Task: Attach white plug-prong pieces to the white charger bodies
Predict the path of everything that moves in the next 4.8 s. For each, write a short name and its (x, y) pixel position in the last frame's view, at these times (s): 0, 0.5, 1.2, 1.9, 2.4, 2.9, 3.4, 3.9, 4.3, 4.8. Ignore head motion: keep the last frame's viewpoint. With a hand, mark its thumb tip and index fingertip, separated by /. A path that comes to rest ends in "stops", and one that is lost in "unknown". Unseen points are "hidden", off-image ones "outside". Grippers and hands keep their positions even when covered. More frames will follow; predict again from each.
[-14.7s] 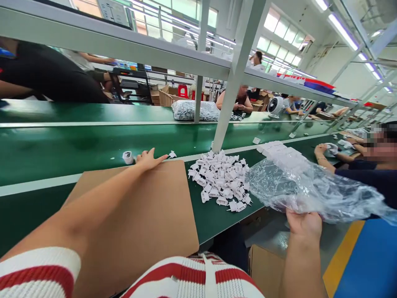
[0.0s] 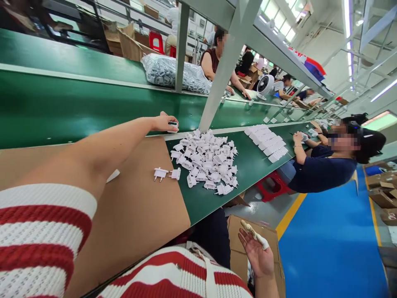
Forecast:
white charger body: (174, 126) (148, 159) (147, 190) (139, 189) (137, 189) (125, 191) (117, 193) (116, 171) (124, 121) (94, 130)
white plug-prong piece: (161, 173) (162, 173) (164, 162) (149, 181) (138, 181) (131, 187) (132, 188) (128, 162) (123, 116) (68, 120)
white plug-prong piece: (176, 174) (176, 174) (176, 174) hidden hidden hidden hidden (176, 172) (173, 163) (169, 157)
left hand: (180, 131)/(175, 126) (157, 168)/(157, 159) (152, 192)/(154, 184) (157, 191)/(145, 181) (148, 191)/(147, 188) (147, 189)/(147, 188) (148, 189)/(145, 189) (146, 168)/(141, 162) (138, 119)/(128, 118) (143, 172)/(128, 167)
right hand: (257, 233)/(248, 227) (178, 185)/(163, 177) (155, 166)/(159, 159) (144, 185)/(150, 178) (151, 178)/(143, 175) (155, 183)/(142, 180) (157, 184)/(151, 186) (181, 169)/(174, 170) (176, 169)/(164, 160) (168, 156)/(163, 151)

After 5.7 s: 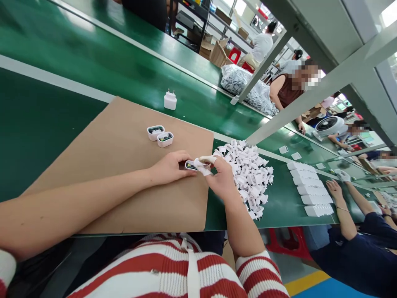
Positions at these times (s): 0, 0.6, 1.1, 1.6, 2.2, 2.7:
left hand: (198, 172)/(194, 166) (197, 171)/(192, 167) (197, 172)/(189, 168) (197, 171)/(189, 168) (196, 171)/(189, 169) (192, 164)/(193, 168)
right hand: (200, 166)/(198, 159) (199, 168)/(190, 160) (202, 169)/(193, 166) (203, 169)/(192, 163) (201, 168)/(192, 166) (204, 169)/(196, 166)

